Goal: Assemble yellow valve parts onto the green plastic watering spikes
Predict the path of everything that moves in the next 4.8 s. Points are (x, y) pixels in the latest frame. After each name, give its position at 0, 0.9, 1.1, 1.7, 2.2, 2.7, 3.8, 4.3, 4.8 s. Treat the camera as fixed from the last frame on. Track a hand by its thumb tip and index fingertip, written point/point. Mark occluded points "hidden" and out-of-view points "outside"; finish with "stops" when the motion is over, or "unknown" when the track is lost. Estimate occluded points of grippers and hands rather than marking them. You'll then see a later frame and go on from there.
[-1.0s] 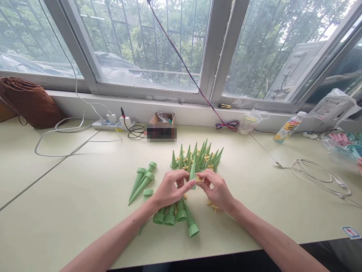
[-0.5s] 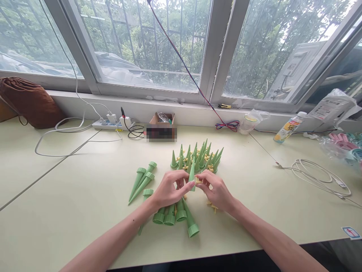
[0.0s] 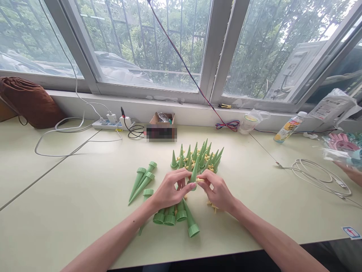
right hand: (200, 181)/(197, 182) (201, 180)/(205, 190) (201, 180)/(203, 190) (198, 185)/(195, 177) (201, 183)/(196, 178) (203, 181)/(200, 183) (202, 178)/(199, 176) (199, 181)/(197, 178) (199, 182)/(197, 181)

